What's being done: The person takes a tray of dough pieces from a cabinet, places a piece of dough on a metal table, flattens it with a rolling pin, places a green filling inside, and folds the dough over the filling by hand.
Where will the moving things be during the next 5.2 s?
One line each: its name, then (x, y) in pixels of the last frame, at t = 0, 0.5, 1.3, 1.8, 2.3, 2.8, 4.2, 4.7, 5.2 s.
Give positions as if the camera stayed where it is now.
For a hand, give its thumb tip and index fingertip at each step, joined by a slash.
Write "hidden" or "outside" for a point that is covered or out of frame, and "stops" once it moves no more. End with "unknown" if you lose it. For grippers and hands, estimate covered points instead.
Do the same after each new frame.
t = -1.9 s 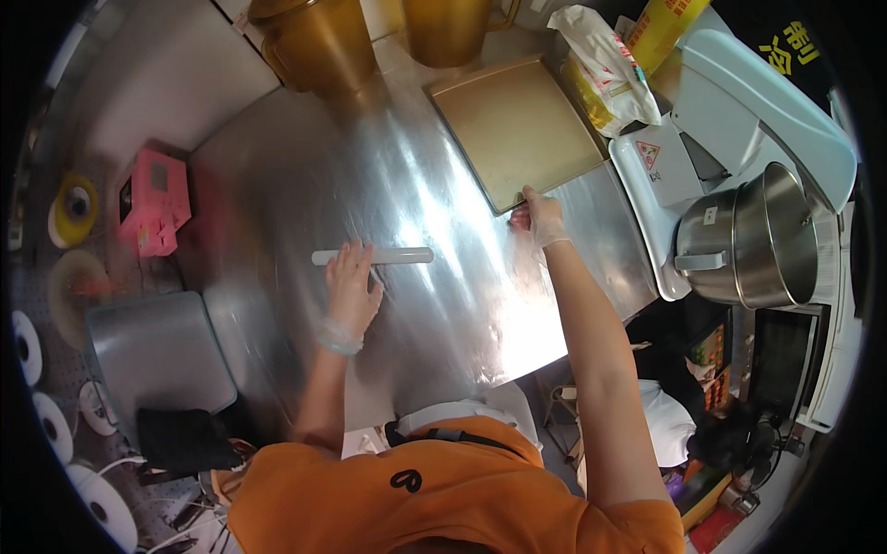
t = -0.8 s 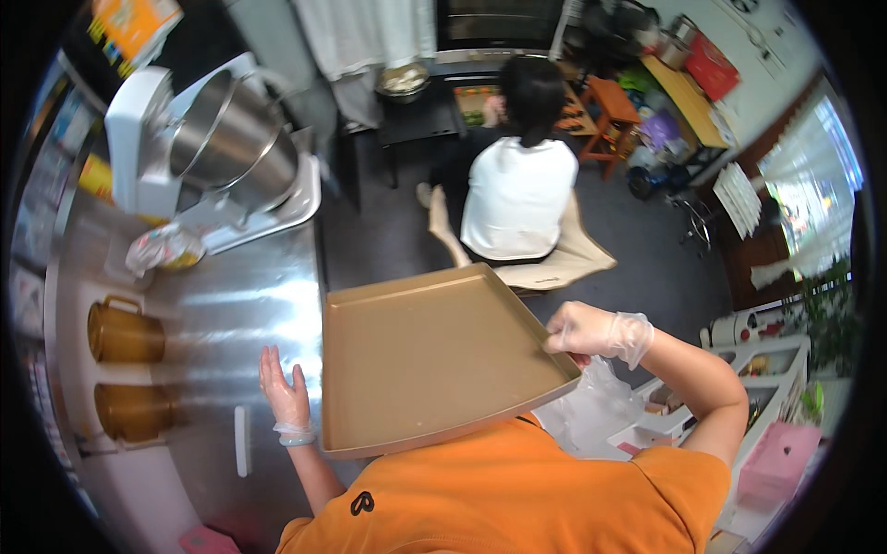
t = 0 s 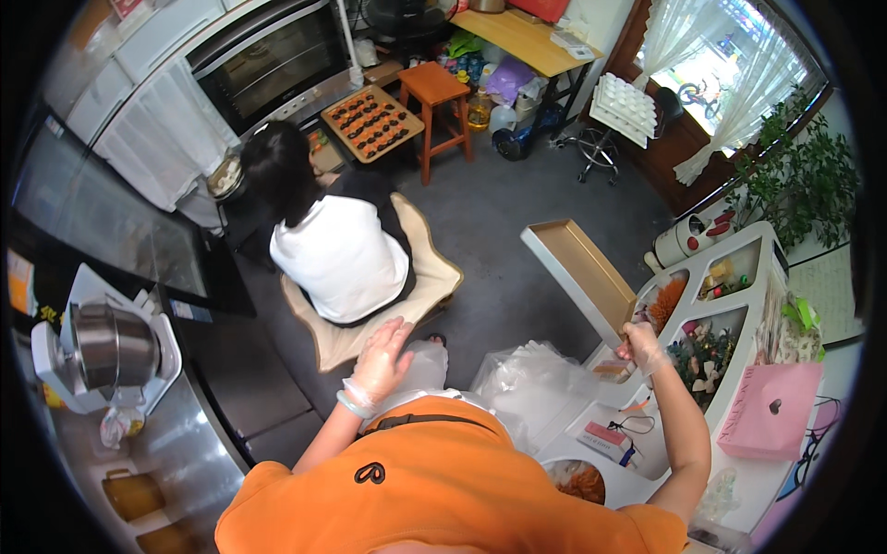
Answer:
gold baking tray: (582, 277) (612, 245) (572, 82) (526, 28) (508, 27) (507, 24) hidden hidden hidden
left hand: (410, 356)/(408, 326) (469, 243)/(468, 216) (508, 124)/(500, 110) (480, 64)/(474, 54) (507, 62)/(496, 54) (527, 77)/(515, 73) (570, 310)/(562, 329) (462, 392)/(446, 402) (377, 501)/(364, 505)
right hand: (623, 328)/(619, 341) (647, 300)/(640, 310) (610, 123)/(606, 132) (557, 56)/(557, 64) (531, 50)/(532, 56) (507, 63)/(512, 73) (475, 255)/(480, 244) (389, 329)/(383, 337) (345, 400)/(347, 404)

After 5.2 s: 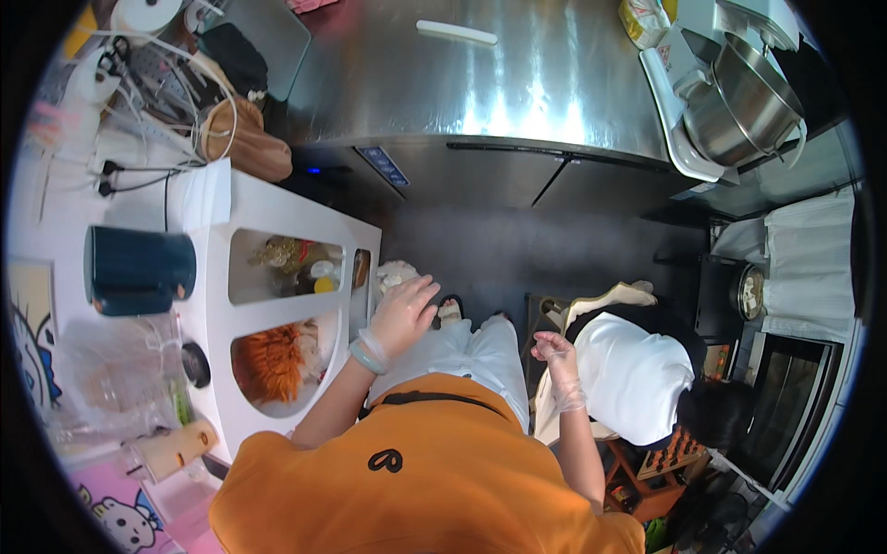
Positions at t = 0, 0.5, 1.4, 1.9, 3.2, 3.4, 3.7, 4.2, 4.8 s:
stainless steel cabinet door: (613, 184) (613, 184) (608, 178) (626, 200) (642, 219) (647, 218) (642, 208) (614, 186) (613, 181)
left hand: (433, 310)/(437, 287) (415, 275)/(403, 256) (495, 181)/(495, 161) (496, 124)/(508, 114) (586, 146)/(602, 148) (582, 144)/(598, 143) (585, 142)/(597, 136) (558, 124)/(566, 113) (470, 116)/(475, 107)
right hand: (540, 341)/(535, 335) (568, 187)/(581, 186) (561, 161)/(576, 161) (578, 197)/(583, 219) (593, 248)/(594, 261) (593, 244)/(593, 260) (580, 228)/(580, 241) (569, 187)/(570, 192) (531, 198)/(547, 199)

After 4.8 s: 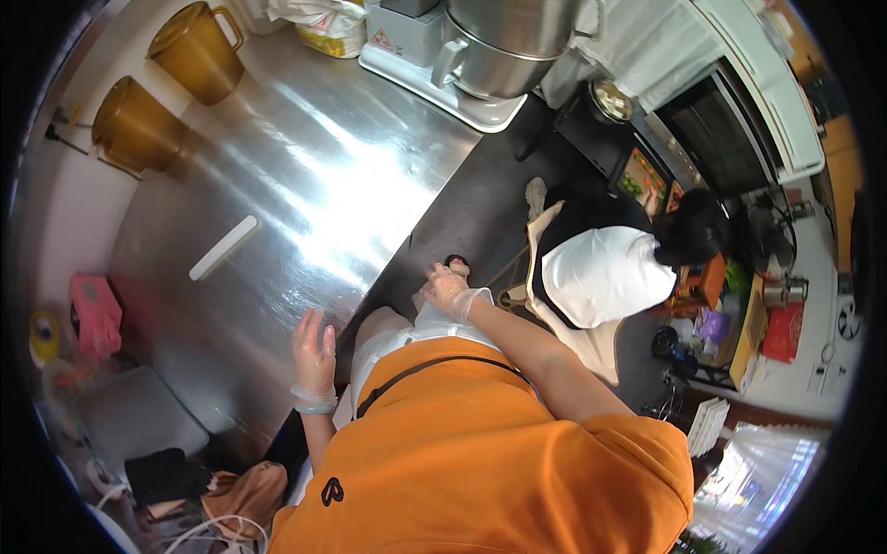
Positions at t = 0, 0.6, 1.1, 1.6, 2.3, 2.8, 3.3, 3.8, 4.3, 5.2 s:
white rolling pin: (223, 248) (223, 248) (223, 248) (223, 248) (223, 248) (221, 256) (222, 231) (227, 156) (229, 150) (220, 158)
left hand: (329, 329)/(319, 313) (360, 308)/(356, 287) (479, 326)/(480, 305) (509, 330)/(512, 308) (376, 309)/(365, 289) (232, 276)/(230, 267) (212, 244)/(214, 236) (212, 170)/(216, 168) (227, 164)/(225, 146) (352, 251)/(346, 220)
right hand: (423, 292)/(429, 273) (473, 338)/(479, 338) (518, 361)/(517, 354) (535, 397)/(532, 397) (520, 343)/(520, 345) (514, 339)/(521, 343) (512, 366)/(517, 371) (513, 360)/(511, 363) (499, 385)/(503, 391) (477, 401)/(480, 401)

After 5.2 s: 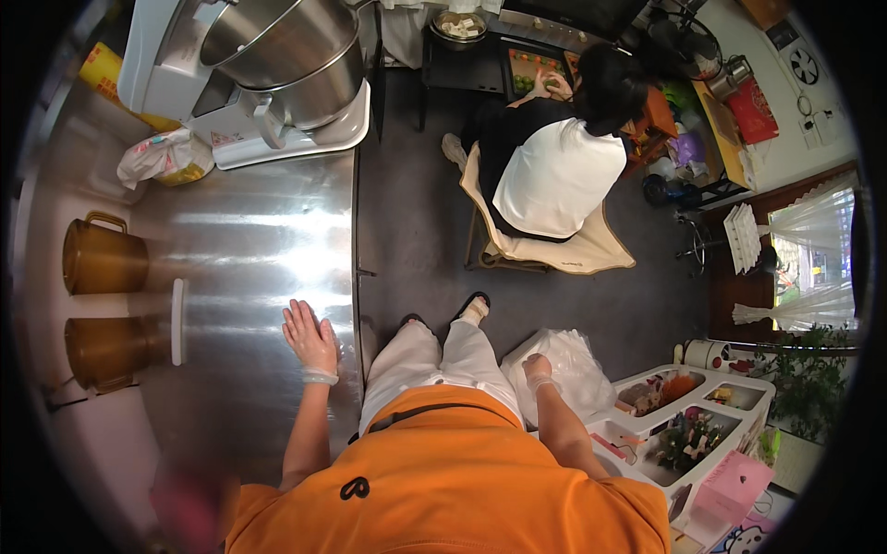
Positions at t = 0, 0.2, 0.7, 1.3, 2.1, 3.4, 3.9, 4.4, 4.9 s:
left hand: (324, 321)/(300, 301) (317, 319)/(295, 301) (314, 320)/(294, 301) (317, 318)/(296, 301) (311, 318)/(287, 305) (262, 327)/(230, 326) (260, 321)/(232, 326) (287, 313)/(256, 309) (323, 296)/(291, 281)
right hand: (524, 360)/(527, 358) (518, 347)/(522, 343) (527, 376)/(527, 374) (526, 334)/(526, 324) (539, 353)/(537, 347) (552, 328)/(549, 325) (551, 328)/(548, 325) (542, 322)/(541, 321) (534, 312)/(535, 311)

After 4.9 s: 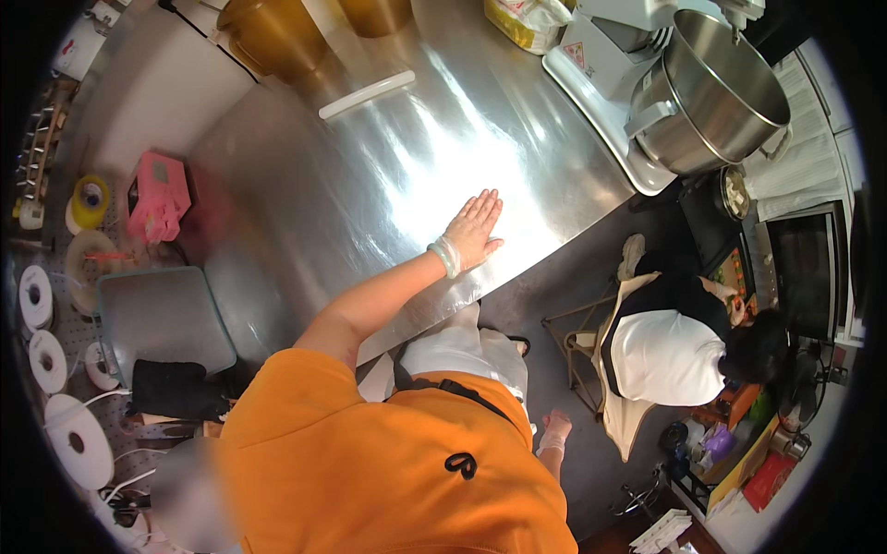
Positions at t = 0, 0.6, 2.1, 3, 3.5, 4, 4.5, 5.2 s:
white rolling pin: (367, 94) (368, 95) (248, 254) stops
left hand: (499, 235)/(493, 195) (355, 104)/(357, 88) (294, 213)/(273, 196) unknown
right hand: (551, 409)/(551, 409) (531, 431)/(533, 431) (543, 413)/(542, 410) (513, 422)/(510, 420) (520, 416)/(517, 415) stops

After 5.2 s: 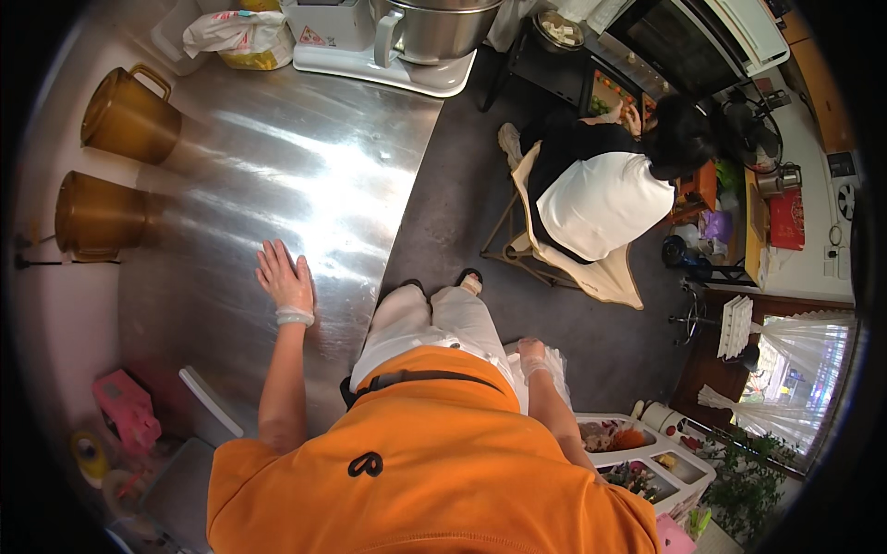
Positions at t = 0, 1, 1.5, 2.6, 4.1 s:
left hand: (301, 257)/(276, 239) (301, 257)/(274, 242) (337, 256)/(305, 246) (345, 269)/(315, 259) (348, 271)/(322, 257)
right hand: (519, 338)/(516, 340) (529, 333)/(524, 336) (539, 300)/(535, 297) (482, 305)/(480, 304) (381, 235)/(391, 238)

